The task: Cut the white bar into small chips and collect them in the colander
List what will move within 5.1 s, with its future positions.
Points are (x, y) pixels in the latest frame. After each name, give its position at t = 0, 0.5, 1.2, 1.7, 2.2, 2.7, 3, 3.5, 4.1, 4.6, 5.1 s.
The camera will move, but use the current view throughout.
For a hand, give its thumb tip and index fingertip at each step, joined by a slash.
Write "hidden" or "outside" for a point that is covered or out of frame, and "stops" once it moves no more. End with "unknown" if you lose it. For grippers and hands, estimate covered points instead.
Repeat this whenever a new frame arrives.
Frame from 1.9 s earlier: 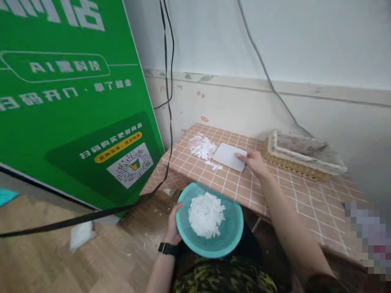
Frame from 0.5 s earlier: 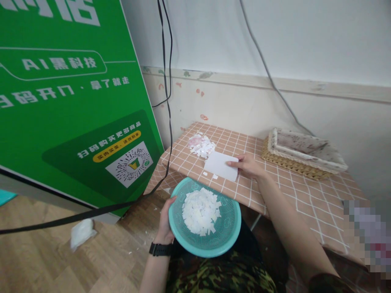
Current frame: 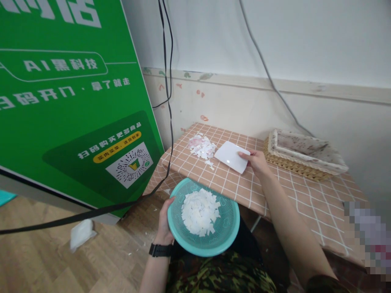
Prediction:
teal plastic colander: (203, 217) (202, 217) (197, 214) (197, 213) (197, 213) (207, 219) (211, 219) stops
white plastic scraper: (232, 156) (224, 165) (224, 160) (219, 165) (226, 155) (215, 153) (219, 154) (225, 157) (230, 160) (233, 160) (229, 158)
left hand: (177, 199)/(182, 198) (176, 199)/(180, 198) (171, 199)/(175, 197) (170, 198)/(175, 197) (170, 199)/(175, 197) (182, 202)/(187, 202) (186, 204)/(190, 205) stops
right hand: (239, 154)/(239, 154) (232, 162)/(231, 164) (231, 157)/(230, 159) (227, 162)/(225, 163) (233, 155)/(231, 156) (222, 155)/(221, 154) (225, 154)/(226, 156) (231, 154)/(235, 158) (238, 158)/(238, 159) (239, 157)/(240, 160) (235, 155)/(236, 158)

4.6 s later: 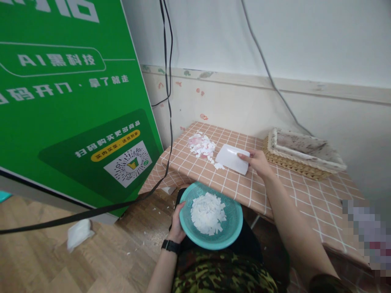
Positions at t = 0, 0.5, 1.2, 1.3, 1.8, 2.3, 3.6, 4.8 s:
white plastic scraper: (233, 159) (229, 157) (224, 155) (225, 155) (227, 158) (235, 163) (235, 169) (230, 166)
right hand: (239, 155)/(240, 159) (235, 153)/(236, 157) (231, 153)/(234, 156) (233, 152)/(235, 155) (236, 156)/(236, 159) (246, 163)/(244, 163) (246, 175)/(243, 173) (242, 171)/(238, 170)

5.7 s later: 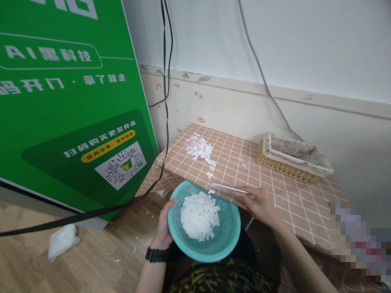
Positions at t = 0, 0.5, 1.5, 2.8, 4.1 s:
white plastic scraper: (227, 189) (222, 175) (223, 169) (225, 163) (220, 159)
right hand: (239, 194)/(233, 192) (233, 179)/(227, 176) (232, 173)/(229, 173) (232, 161)/(233, 165) (227, 159)/(226, 161)

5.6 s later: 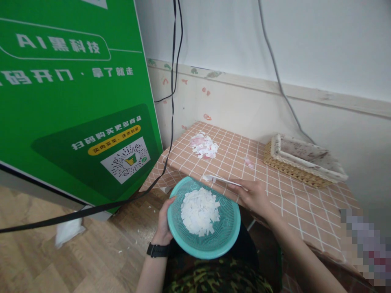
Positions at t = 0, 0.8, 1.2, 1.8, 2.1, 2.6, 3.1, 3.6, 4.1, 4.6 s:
teal plastic colander: (204, 218) (204, 218) (202, 218) (219, 230) (221, 231) (227, 233) (230, 236) (229, 235) (225, 232) (224, 231)
white plastic scraper: (224, 181) (227, 176) (225, 162) (220, 154) (222, 155) (223, 153) (226, 157) (233, 155) (225, 156) (213, 166)
left hand: (177, 199)/(182, 197) (176, 198)/(181, 198) (176, 200)/(181, 200) (193, 206)/(198, 210) (195, 206)/(200, 209) (198, 206)/(204, 211) (201, 207)/(207, 212) (199, 207)/(205, 211) (196, 206)/(203, 210) (196, 206)/(201, 210)
right hand: (234, 186)/(228, 183) (236, 184)/(233, 181) (234, 166)/(231, 166) (226, 153)/(225, 154) (229, 152)/(232, 157) (229, 152)/(230, 157) (233, 154)/(237, 160) (241, 153)/(242, 158) (234, 156)/(233, 160) (220, 181)/(213, 171)

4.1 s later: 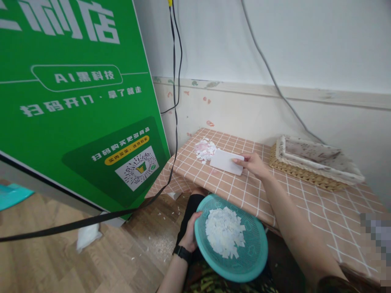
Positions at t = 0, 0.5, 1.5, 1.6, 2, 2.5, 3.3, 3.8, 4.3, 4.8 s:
white plastic scraper: (227, 161) (215, 171) (227, 169) (240, 165) (260, 161) (243, 151) (250, 159) (241, 167) (235, 159) (231, 159)
right hand: (235, 161)/(236, 165) (223, 186)/(216, 176) (234, 178)/(230, 170) (245, 173)/(243, 168) (264, 166)/(264, 169) (249, 152)/(251, 153) (257, 159)/(255, 158) (248, 167)/(246, 165) (242, 158)/(240, 154) (237, 155)/(235, 149)

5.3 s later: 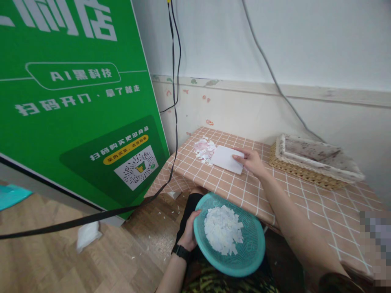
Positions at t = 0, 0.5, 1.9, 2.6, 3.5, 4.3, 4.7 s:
teal plastic colander: (229, 234) (229, 234) (230, 234) (229, 234) (208, 222) (204, 221) (204, 221)
white plastic scraper: (228, 160) (231, 156) (225, 163) (225, 164) (228, 165) (222, 164) (223, 165)
left hand: (201, 211)/(207, 214) (201, 211)/(206, 214) (200, 211)/(206, 213) (200, 211)/(206, 214) (181, 205)/(186, 204) (177, 203)/(182, 202) (176, 203)/(182, 201)
right hand: (234, 156)/(232, 150) (239, 153)/(238, 147) (233, 158)/(229, 153) (231, 159)/(228, 154) (233, 161)/(230, 156) (228, 161)/(225, 154) (229, 164)/(226, 161)

